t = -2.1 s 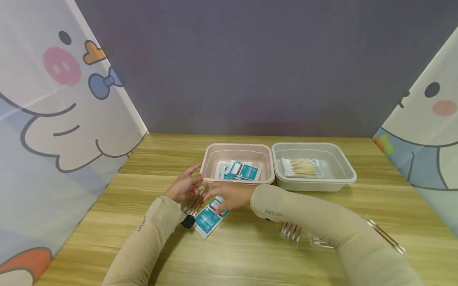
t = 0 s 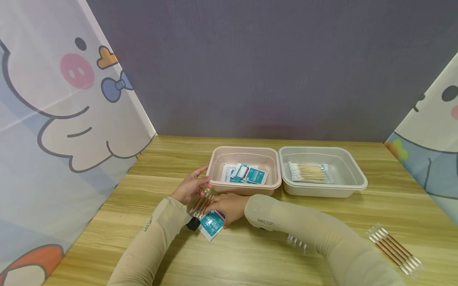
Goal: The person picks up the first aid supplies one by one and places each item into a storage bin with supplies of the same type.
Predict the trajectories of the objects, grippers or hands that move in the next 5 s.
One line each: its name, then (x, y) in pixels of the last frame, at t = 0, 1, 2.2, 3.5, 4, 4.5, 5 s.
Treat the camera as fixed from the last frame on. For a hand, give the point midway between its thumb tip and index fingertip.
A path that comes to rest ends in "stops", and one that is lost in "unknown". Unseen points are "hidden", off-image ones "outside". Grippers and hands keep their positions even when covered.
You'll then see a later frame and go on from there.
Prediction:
teal and white flat packet: (215, 222) (225, 224) (230, 219) (231, 183) (233, 176) (237, 170) (240, 166)
right hand: (212, 226) (216, 224) (221, 213) (226, 172) (229, 165) (234, 160) (238, 156)

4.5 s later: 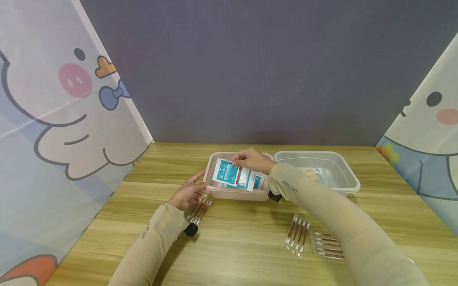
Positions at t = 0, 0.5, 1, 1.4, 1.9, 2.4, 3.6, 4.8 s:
teal and white flat packet: (234, 175) (236, 171) (238, 169) (238, 169) (239, 167) (236, 165) (233, 181) (233, 181)
left hand: (204, 180) (205, 179) (205, 180) (205, 180) (205, 179) (205, 179) (205, 179) (195, 182)
right hand: (231, 165) (234, 161) (236, 160) (236, 160) (236, 158) (232, 155) (239, 161) (279, 170)

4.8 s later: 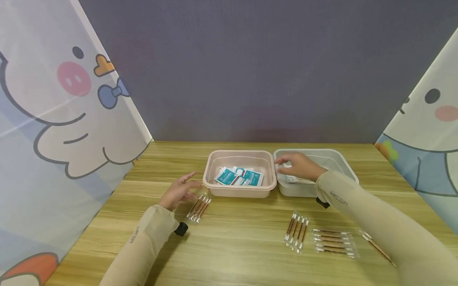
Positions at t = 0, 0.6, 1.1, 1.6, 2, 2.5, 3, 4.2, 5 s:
clear pack of brown swabs: (200, 208) (200, 208) (200, 208) (200, 208) (200, 208) (199, 207) (204, 210) (246, 197) (275, 169)
left hand: (194, 180) (194, 194) (195, 200) (194, 205) (195, 207) (193, 213) (199, 214) (244, 197) (275, 169)
right hand: (278, 168) (313, 170) (353, 168) (361, 179) (354, 182) (358, 180) stops

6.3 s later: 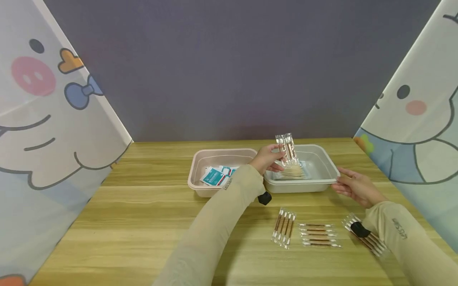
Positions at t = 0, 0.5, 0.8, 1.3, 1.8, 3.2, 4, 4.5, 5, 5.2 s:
clear pack of brown swabs: (287, 149) (287, 152) (287, 153) (286, 171) stops
clear pack of brown swabs: (283, 228) (283, 228) (283, 228) (283, 228) (283, 228) (284, 229) (283, 232) (275, 239) (295, 234) (296, 231)
left hand: (286, 150) (286, 153) (286, 154) (286, 156) (306, 165) (298, 225) (290, 227) (277, 231) (283, 228) (283, 227)

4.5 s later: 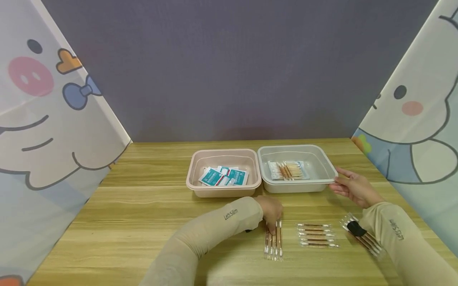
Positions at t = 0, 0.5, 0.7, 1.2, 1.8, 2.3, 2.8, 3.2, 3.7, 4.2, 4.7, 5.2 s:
clear pack of brown swabs: (273, 239) (293, 234) (294, 231) (294, 226) (295, 176) (287, 160) (284, 159) (283, 158) (286, 154) (282, 159) (280, 160) (290, 170)
left hand: (275, 232) (281, 229) (281, 227) (283, 222) (281, 181) (277, 167) (277, 161) (277, 159) (280, 152) (279, 155) (277, 155) (283, 156)

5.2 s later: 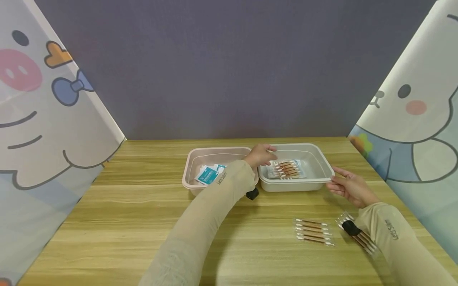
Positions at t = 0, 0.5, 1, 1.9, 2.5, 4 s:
left hand: (280, 154) (295, 165) (309, 179) (320, 203) (321, 226) (304, 235)

